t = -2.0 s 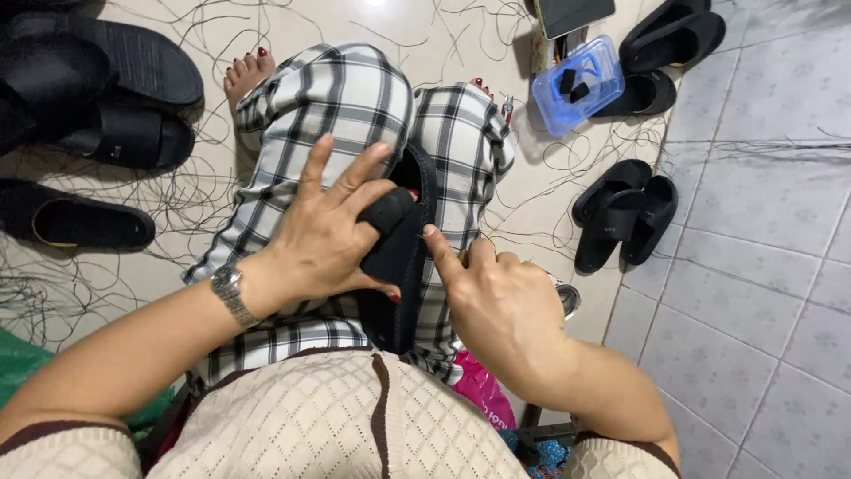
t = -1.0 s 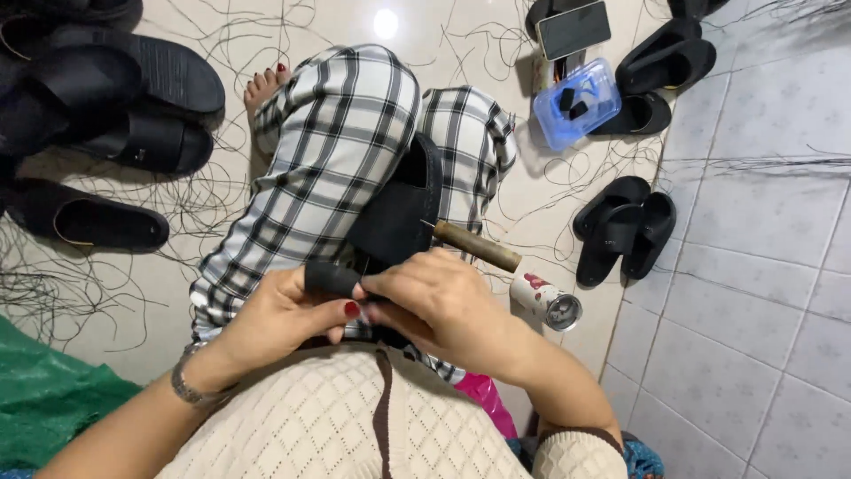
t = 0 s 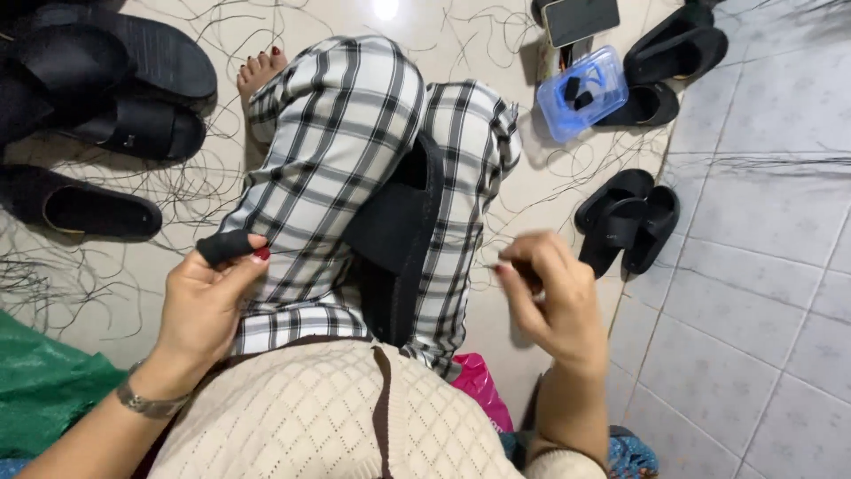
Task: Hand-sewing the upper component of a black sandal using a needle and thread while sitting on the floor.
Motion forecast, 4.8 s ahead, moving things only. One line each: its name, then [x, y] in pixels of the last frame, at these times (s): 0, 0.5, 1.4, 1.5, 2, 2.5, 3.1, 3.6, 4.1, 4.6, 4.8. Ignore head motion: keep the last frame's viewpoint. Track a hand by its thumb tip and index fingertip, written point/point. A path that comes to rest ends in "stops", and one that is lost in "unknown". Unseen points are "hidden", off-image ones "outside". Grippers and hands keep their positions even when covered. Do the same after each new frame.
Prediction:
wooden-handled sewing awl: [521, 271] [496, 265] [474, 257] [490, 253] [497, 227] [453, 238] [445, 234] [439, 231] [469, 243] [451, 232] [444, 228]
black sewing thread: [312, 254] [449, 243] hidden hidden hidden hidden hidden hidden hidden hidden hidden
left hand: [267, 263]/[258, 238] [283, 274]/[277, 249] [331, 338]/[340, 331] [328, 317]/[358, 274] [272, 321]/[276, 331] [388, 290]/[400, 179] [394, 287]/[405, 181] [394, 282]/[401, 189] [337, 245]/[319, 243] [354, 288]/[355, 280] [382, 272]/[375, 254]
right hand: [500, 262]/[498, 252] [482, 253]/[474, 243] [443, 257]/[444, 245] [454, 258]/[457, 257] [470, 231]/[471, 197] [465, 244]/[438, 213] [461, 253]/[440, 211] [449, 253]/[425, 224] [458, 249]/[472, 203] [403, 254]/[402, 228] [458, 226]/[450, 226]

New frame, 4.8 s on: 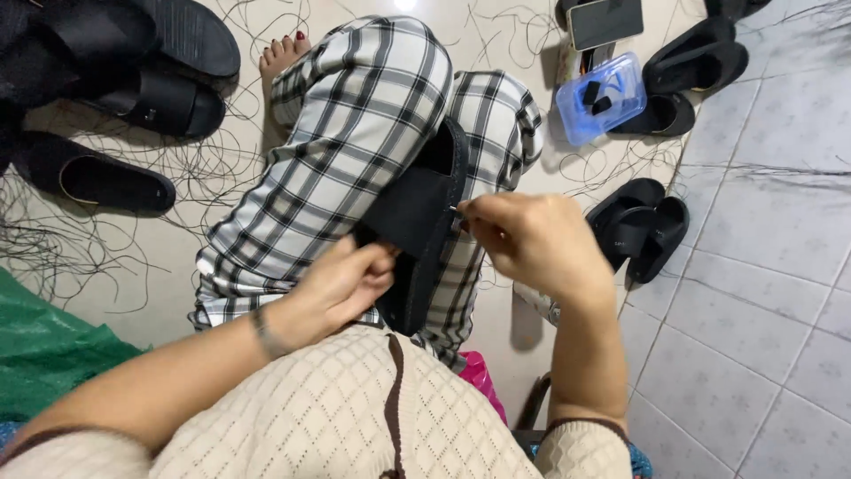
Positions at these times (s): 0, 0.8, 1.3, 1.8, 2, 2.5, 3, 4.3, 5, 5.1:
wooden-handled sewing awl: [471, 220] [519, 264] [482, 248] [487, 253] [489, 254] [499, 240] hidden [458, 206] [500, 250] [500, 250]
black sewing thread: hidden [470, 234] [334, 231] [522, 237] [451, 233] [458, 224] hidden hidden [382, 287] hidden
left hand: [398, 261]/[392, 243] [293, 251]/[297, 224] [289, 252]/[293, 225] [269, 240]/[244, 271] [325, 263]/[325, 219] [362, 287]/[375, 254] [231, 230]/[234, 251] [409, 271]/[422, 173] [367, 298]/[370, 277] [371, 289]/[369, 275]
right hand: [483, 219]/[475, 219] [473, 258]/[497, 226] [468, 227]/[471, 227] [644, 230]/[646, 198] [451, 246]/[457, 237] [462, 225]/[466, 234] [481, 244]/[474, 206] [460, 220]/[449, 199] [398, 290]/[390, 281] [434, 267]/[412, 255]

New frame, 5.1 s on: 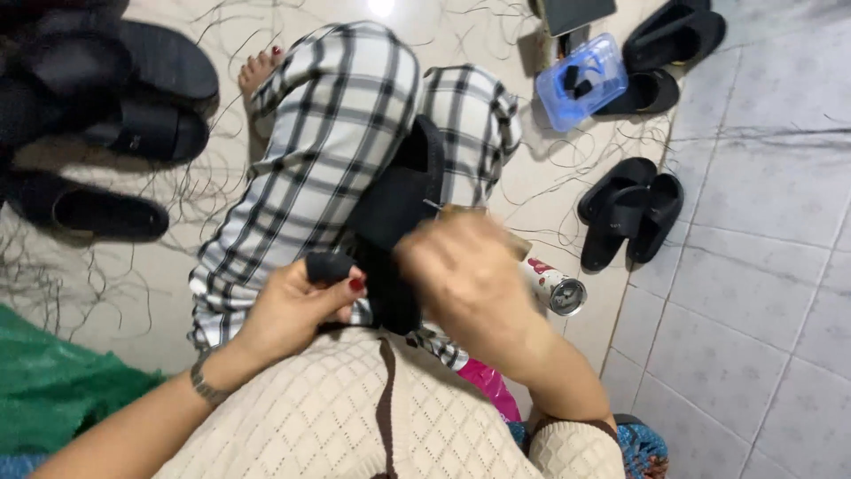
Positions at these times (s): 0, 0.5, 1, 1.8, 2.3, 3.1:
black slide sandal: [396, 218] [381, 230] [389, 219] [396, 222] stops
wooden-handled sewing awl: [479, 228] hidden hidden [475, 228] [498, 234] [481, 234]
black sewing thread: hidden hidden hidden [312, 232] [458, 205] [435, 221]
left hand: [358, 284]/[357, 270] [367, 264]/[361, 249] [374, 253]/[374, 231] [267, 265]/[265, 256] [181, 246]/[175, 232] [342, 285]/[345, 253]
right hand: [416, 253]/[392, 243] [451, 243]/[424, 219] [458, 214]/[448, 202] [546, 165]/[534, 135] [594, 213]/[586, 188] [442, 226]/[446, 224]

